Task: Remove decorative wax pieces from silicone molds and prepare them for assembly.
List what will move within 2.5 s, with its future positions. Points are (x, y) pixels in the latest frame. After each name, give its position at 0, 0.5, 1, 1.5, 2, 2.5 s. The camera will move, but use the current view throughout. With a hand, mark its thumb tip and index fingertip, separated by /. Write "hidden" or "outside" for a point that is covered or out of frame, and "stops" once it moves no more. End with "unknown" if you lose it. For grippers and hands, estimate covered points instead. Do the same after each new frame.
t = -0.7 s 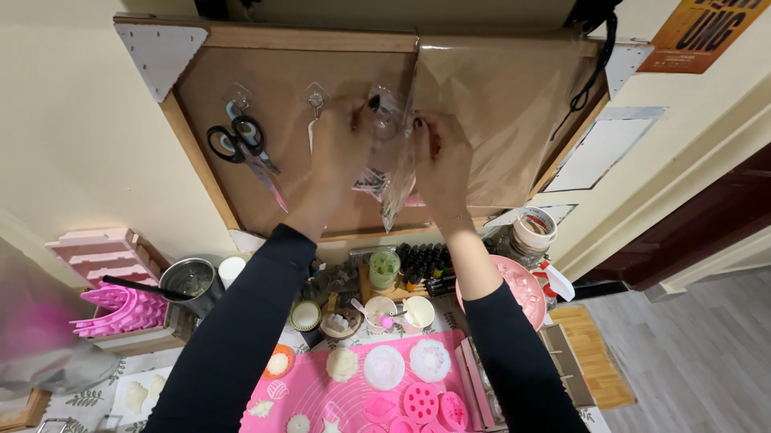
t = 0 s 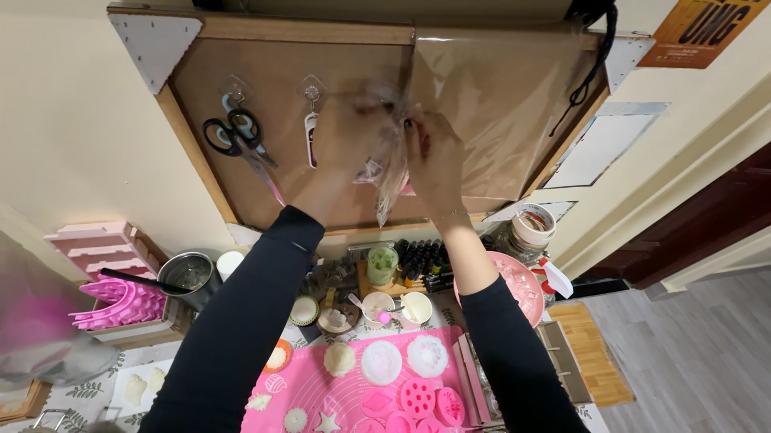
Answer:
clear zip bag of small wicks: (376, 150) (381, 141) (324, 197) (295, 225) (298, 254) (314, 373)
clear bag of pink items on a ring: (394, 174) (393, 175) (380, 178) (379, 178) (365, 175) (366, 182)
left hand: (384, 111)/(383, 119) (394, 118)/(384, 108) (311, 181)/(302, 166) (281, 212)/(273, 200) (285, 248)/(283, 230) (289, 361)/(304, 363)
right hand: (413, 123)/(411, 116) (413, 127)/(409, 115) (391, 126)/(389, 115) (388, 128)/(385, 109) (359, 139)/(387, 101) (338, 348)/(328, 345)

